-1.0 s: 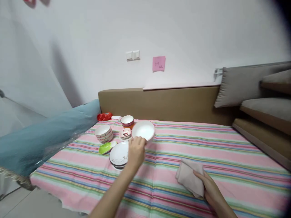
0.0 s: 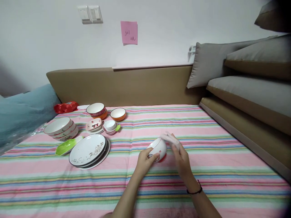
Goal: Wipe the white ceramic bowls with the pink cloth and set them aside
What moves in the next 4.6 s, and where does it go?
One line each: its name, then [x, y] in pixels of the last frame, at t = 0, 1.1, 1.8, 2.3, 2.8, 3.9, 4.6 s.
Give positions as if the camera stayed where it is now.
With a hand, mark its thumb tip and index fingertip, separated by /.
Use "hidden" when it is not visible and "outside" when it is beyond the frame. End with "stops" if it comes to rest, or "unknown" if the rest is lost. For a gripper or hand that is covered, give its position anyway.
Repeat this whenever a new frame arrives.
white ceramic bowl with red pattern: [158, 150] [156, 155] [157, 155] [159, 155] [159, 157] [159, 155] [152, 159]
pale pink cloth: [169, 139] [161, 143] [165, 148] [166, 150] [164, 149] hidden [157, 153]
left hand: [159, 153]/[158, 159] [150, 145]/[154, 153] [152, 147]/[152, 157] [160, 152]/[156, 161] [155, 149]/[156, 160] [150, 144]/[154, 149] [142, 146]/[144, 159]
right hand: [173, 146]/[171, 134] [166, 150]/[162, 141] [164, 148]/[161, 139] [169, 146]/[166, 138] [167, 147]/[163, 139] unknown

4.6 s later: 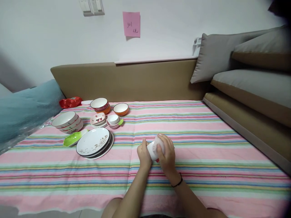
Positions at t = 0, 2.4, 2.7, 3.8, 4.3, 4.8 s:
white ceramic bowl with red pattern: [154, 151] [159, 152] [162, 150] [160, 182] [164, 185] [159, 175]
pale pink cloth: [159, 145] [163, 146] [165, 144] [165, 154] stops
left hand: [145, 138]/[147, 151] [150, 138]/[148, 149] [157, 140]/[155, 147] [157, 152]/[154, 157] [157, 152]/[155, 150] [156, 151]/[154, 145]
right hand: [159, 146]/[157, 137] [165, 142]/[162, 137] [167, 141]/[164, 136] unknown

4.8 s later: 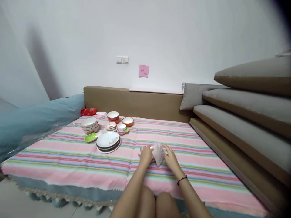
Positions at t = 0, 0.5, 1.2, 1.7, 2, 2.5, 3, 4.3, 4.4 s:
white ceramic bowl with red pattern: [153, 153] [154, 141] [154, 141] [155, 138] [154, 142] [154, 142] [154, 142] [154, 146] [154, 145]
pale pink cloth: [158, 154] [160, 155] [160, 156] [167, 150] [164, 150] [166, 154] [163, 154] [159, 152] [159, 152]
left hand: [152, 148]/[151, 146] [154, 146]/[157, 144] [156, 144]/[154, 141] [148, 136]/[152, 140] [155, 143]/[156, 149] [157, 144]/[158, 141] [159, 144]/[161, 144] [153, 143]/[153, 148] [153, 142]/[153, 147]
right hand: [164, 152]/[160, 144] [161, 144]/[160, 144] [159, 143]/[160, 140] [168, 138]/[172, 135] [166, 140]/[167, 140] [166, 141]/[167, 143] [162, 142]/[163, 139] [161, 140]/[162, 141] [161, 139]/[165, 137]

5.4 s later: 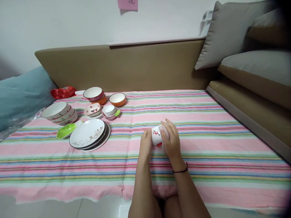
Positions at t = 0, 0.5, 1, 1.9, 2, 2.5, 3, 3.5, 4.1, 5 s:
white ceramic bowl with red pattern: [157, 136] [163, 137] [162, 136] [159, 134] [157, 136] [150, 133] [142, 140] [150, 139] [157, 137] [152, 138]
pale pink cloth: [164, 134] [168, 136] [167, 136] [164, 136] [161, 136] [158, 133] [150, 132] [160, 137] [170, 138] [166, 136]
left hand: [152, 128]/[153, 132] [159, 129]/[157, 137] [158, 128]/[156, 135] [160, 129]/[159, 131] [158, 128]/[156, 134] [145, 128]/[144, 135] [136, 134]/[137, 142] [141, 134]/[140, 143] [141, 133]/[143, 138] [130, 132]/[140, 133]
right hand: [163, 130]/[161, 122] [170, 125]/[167, 121] [171, 124]/[169, 121] [167, 126]/[164, 120] [162, 127]/[159, 121] [160, 123]/[159, 117] [148, 130]/[148, 120] [161, 131]/[158, 120] [174, 126]/[165, 123] [171, 129]/[166, 118]

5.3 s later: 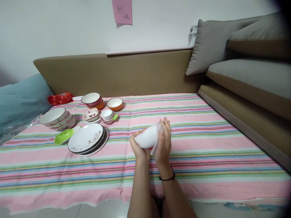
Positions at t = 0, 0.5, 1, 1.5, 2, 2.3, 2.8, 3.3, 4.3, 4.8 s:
white ceramic bowl with red pattern: [148, 137] [163, 157] [158, 179] [156, 177] [151, 177] [154, 174] [149, 176] [153, 174] [154, 174] [147, 175]
pale pink cloth: [157, 138] [162, 173] [168, 168] [163, 161] [160, 168] [167, 175] [157, 170] [163, 168] [165, 171] [155, 172]
left hand: [134, 133]/[140, 133] [149, 146]/[154, 150] [150, 166]/[151, 170] [147, 168]/[146, 174] [145, 170]/[143, 162] [146, 168]/[143, 163] [146, 169]/[145, 162] [146, 169]/[146, 162] [145, 167]/[141, 158] [143, 166]/[137, 156]
right hand: [163, 132]/[160, 121] [174, 144]/[164, 144] [171, 171]/[167, 157] [163, 164]/[157, 151] [163, 172]/[160, 155] [166, 169]/[170, 154] [158, 175]/[159, 158] [165, 168]/[163, 153] [165, 171]/[165, 155] [159, 172]/[154, 154]

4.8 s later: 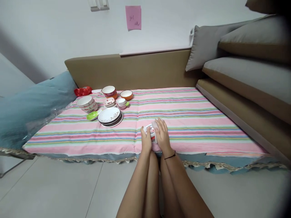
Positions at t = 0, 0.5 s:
left hand: [148, 127]/[144, 125] [157, 130]/[146, 123]

